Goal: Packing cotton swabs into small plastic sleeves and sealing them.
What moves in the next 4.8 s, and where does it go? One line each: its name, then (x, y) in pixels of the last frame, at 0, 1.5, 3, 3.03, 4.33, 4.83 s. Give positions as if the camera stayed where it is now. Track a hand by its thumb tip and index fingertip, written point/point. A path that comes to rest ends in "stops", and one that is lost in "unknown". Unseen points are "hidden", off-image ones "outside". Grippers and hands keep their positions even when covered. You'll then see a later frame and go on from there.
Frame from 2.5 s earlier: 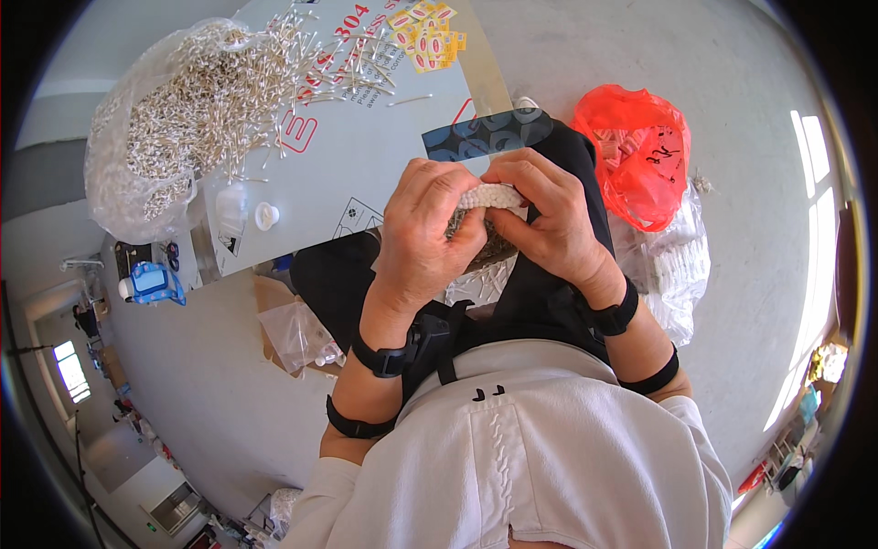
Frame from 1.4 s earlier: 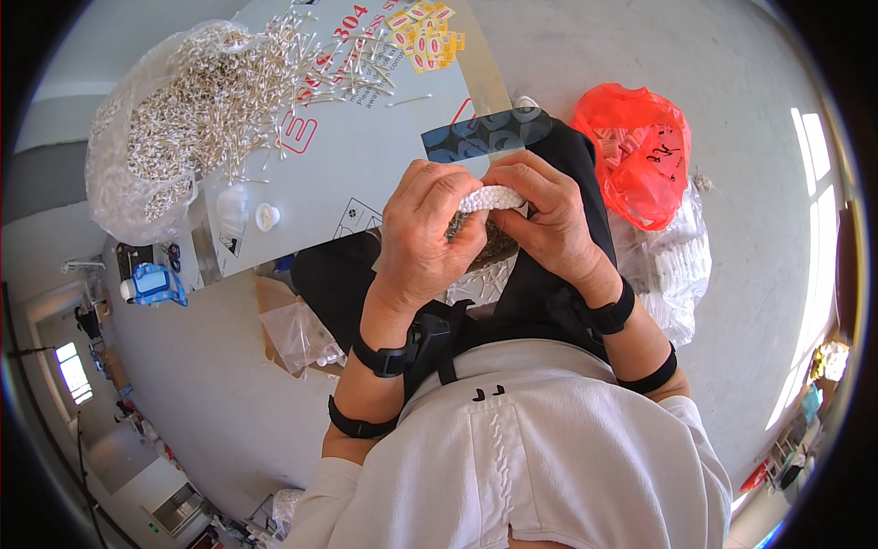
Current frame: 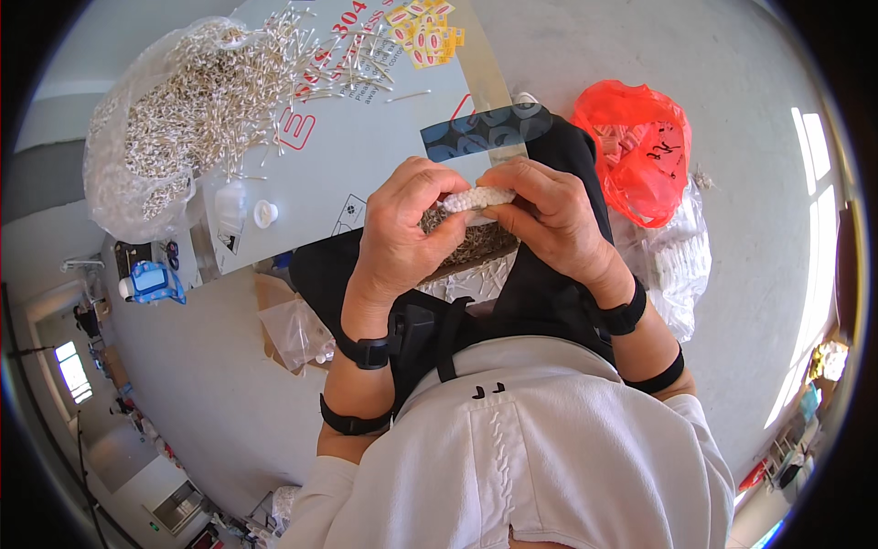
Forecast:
left hand: (459, 212)/(456, 194) (439, 175)/(442, 172) (460, 216)/(458, 200) (461, 216)/(459, 201) (468, 207)/(471, 190) (467, 210)/(473, 174)
right hand: (493, 213)/(489, 188) (506, 212)/(474, 182) (501, 220)/(493, 194) (501, 220)/(492, 195) (490, 213)/(480, 183) (498, 207)/(489, 168)

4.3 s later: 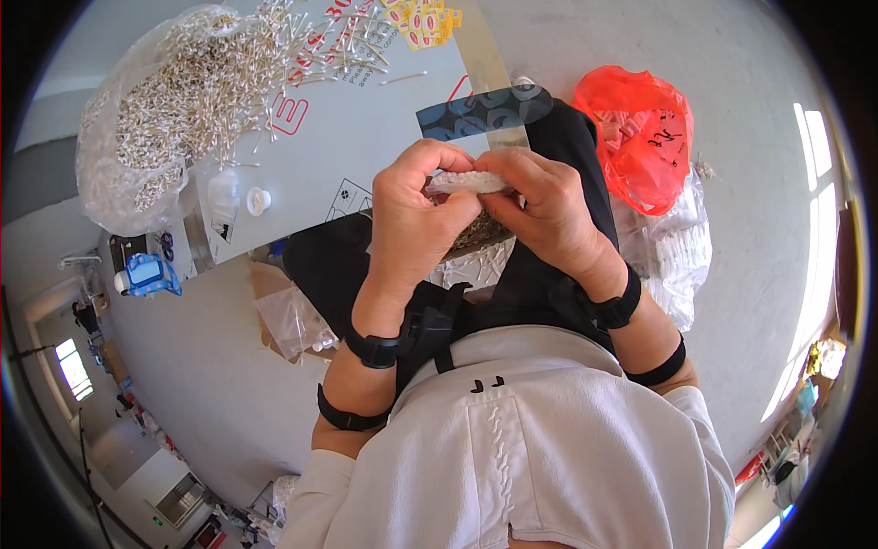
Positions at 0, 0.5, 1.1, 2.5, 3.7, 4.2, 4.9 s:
filled cotton swab packet with yellow label: (466, 184) (480, 173) (479, 164) hidden hidden hidden hidden
left hand: (466, 190)/(469, 173) (465, 193)/(472, 155) (480, 194)/(472, 170) (477, 158)/(475, 156) (231, 202)/(224, 205) (230, 202)/(228, 195) (369, 220)/(368, 192)
right hand: (489, 196)/(479, 165) (497, 190)/(488, 150) (540, 122)/(501, 136) (484, 154)/(475, 159) (612, 107)/(604, 100) (475, 144)/(470, 139) (382, 166)/(369, 188)

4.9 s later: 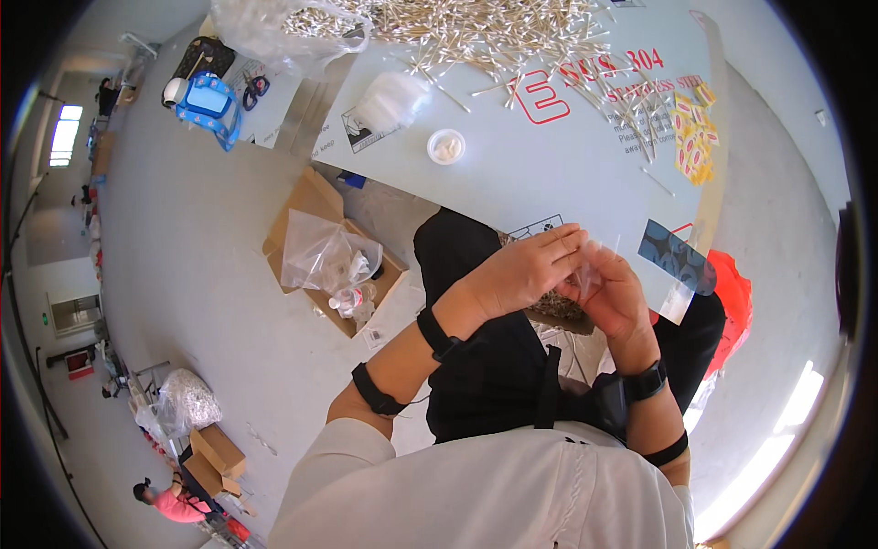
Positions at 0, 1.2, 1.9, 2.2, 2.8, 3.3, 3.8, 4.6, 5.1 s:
clear plastic sleeve: (582, 272) (563, 234) (552, 161) (657, 270) (725, 320) (731, 290) (721, 287) (714, 286) (709, 283)
clear plastic sleeve: (587, 277) (583, 258) (554, 196) (563, 201) stops
left hand: (560, 272)/(588, 255) (568, 229)/(565, 230) (524, 155)/(519, 158) (636, 268)/(624, 270) (690, 304)/(700, 308) (716, 267)/(720, 266) (706, 264)/(710, 262) (692, 244)/(690, 239) (683, 239)/(682, 237)
right hand: (604, 239)/(571, 241) (599, 249)/(591, 238) (579, 192)/(595, 174) (639, 266)/(633, 269) (679, 325)/(686, 327) (703, 287)/(696, 284) (695, 283)/(691, 284) (672, 274)/(671, 283) (663, 276)/(662, 290)

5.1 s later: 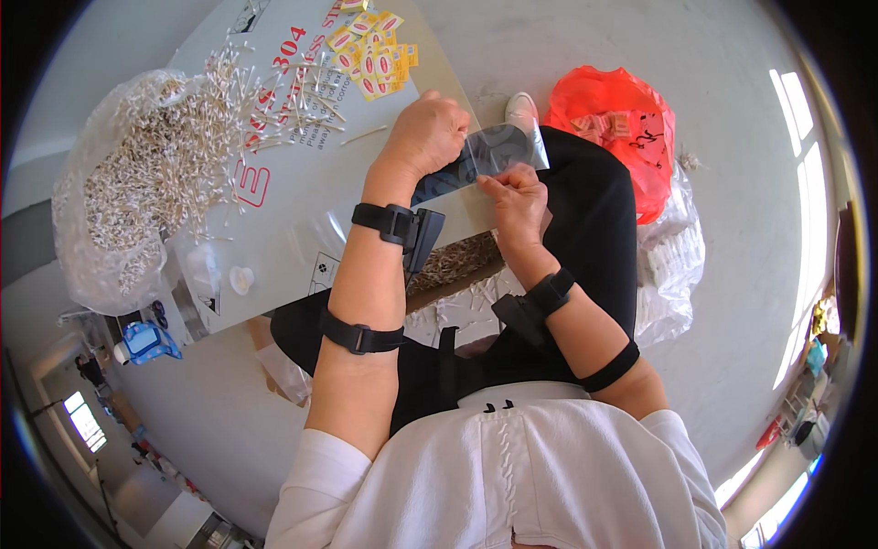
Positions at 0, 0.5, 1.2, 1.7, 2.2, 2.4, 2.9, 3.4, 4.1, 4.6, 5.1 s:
clear plastic sleeve: (318, 232) (318, 232) (318, 232) (294, 213) (203, 257) hidden hidden hidden hidden hidden hidden
small bunch of cotton swabs: hidden hidden hidden hidden hidden hidden (358, 187) (359, 218) (341, 188) (333, 182) (341, 187)
left hand: (457, 132)/(456, 132) (458, 128)/(453, 124) (328, 247)/(304, 235) (299, 218)/(297, 212) (197, 262)/(190, 259) (233, 214)/(226, 216) (340, 203)/(336, 197) (288, 155)/(280, 150) (314, 129)/(308, 120) (293, 181)/(284, 174) (297, 187)/(294, 188)
right hand: (479, 180)/(493, 191) (475, 178)/(492, 184) (444, 212)/(450, 211) (407, 230)/(411, 229) (408, 231)/(411, 228) (411, 232)/(414, 229) (378, 205)/(361, 182) (382, 207)/(376, 207) (378, 204)/(365, 182) (372, 164)/(350, 155) (365, 177)/(361, 169)

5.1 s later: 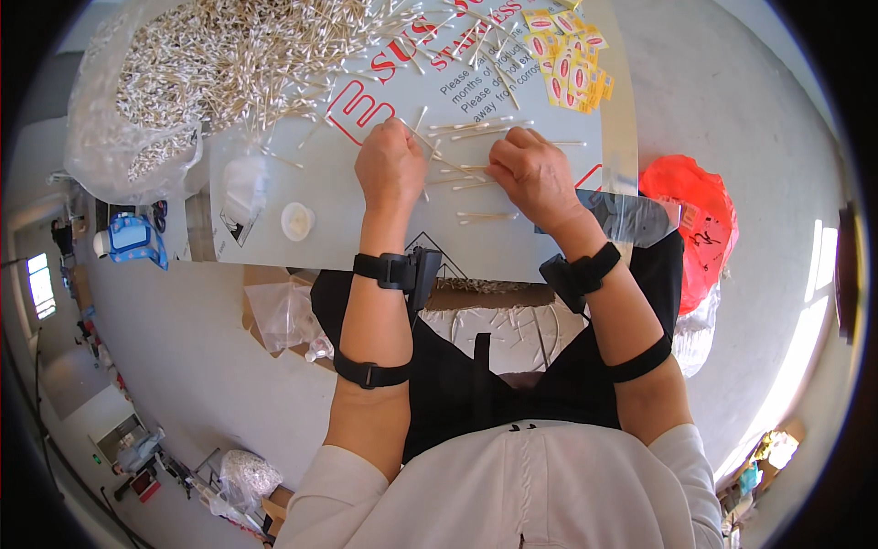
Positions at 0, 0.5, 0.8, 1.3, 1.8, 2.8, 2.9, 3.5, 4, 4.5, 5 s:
small bunch of cotton swabs: (464, 167) (468, 167) (471, 167) (470, 171) (476, 166) (464, 160) (465, 160) (479, 158) (507, 161) (519, 141) (514, 186)
left hand: (407, 142)/(403, 141) (406, 122)/(404, 123) (424, 116)/(425, 111) (419, 162)/(406, 161) (445, 119)/(439, 113) (416, 120)/(419, 113) (415, 129)/(419, 122) (437, 104)/(440, 102) (493, 149)/(483, 150) (512, 151)/(483, 117) (506, 207)/(487, 162)
right hand: (497, 171)/(500, 162) (513, 123)/(515, 123) (505, 143)/(505, 141) (508, 111)/(512, 111) (493, 150)/(496, 140) (489, 143)/(489, 132) (490, 146)/(491, 136) (501, 133)/(501, 136) (519, 136)/(520, 133) (552, 131)/(548, 126) (552, 168)/(550, 151)

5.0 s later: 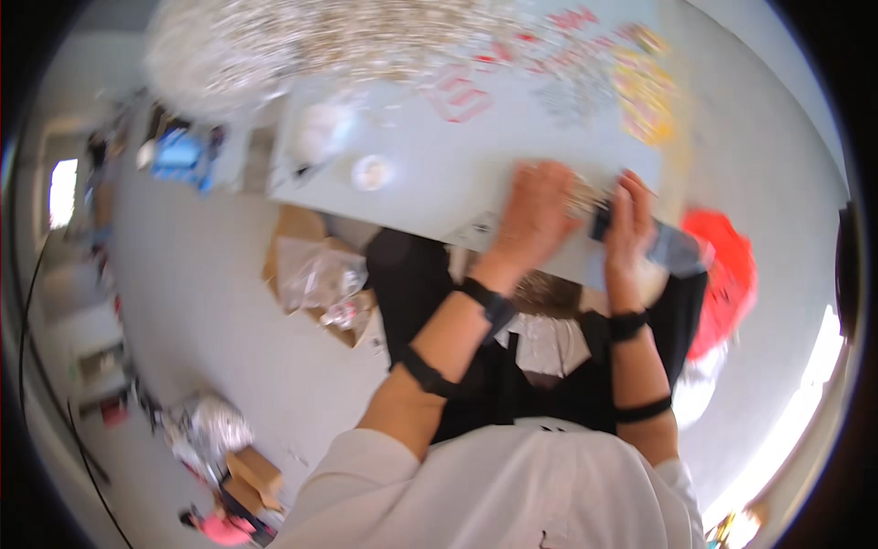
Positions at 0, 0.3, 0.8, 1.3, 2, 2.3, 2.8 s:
small bunch of cotton swabs: (583, 198) (577, 196) (572, 195) (574, 195) (594, 191) (595, 185) (599, 183)
left hand: (571, 215)/(567, 169) (553, 169)/(528, 132) (559, 181)/(558, 165) (561, 147)/(563, 146) (579, 211)/(572, 211) (583, 200)/(578, 176) (607, 207)/(590, 155)

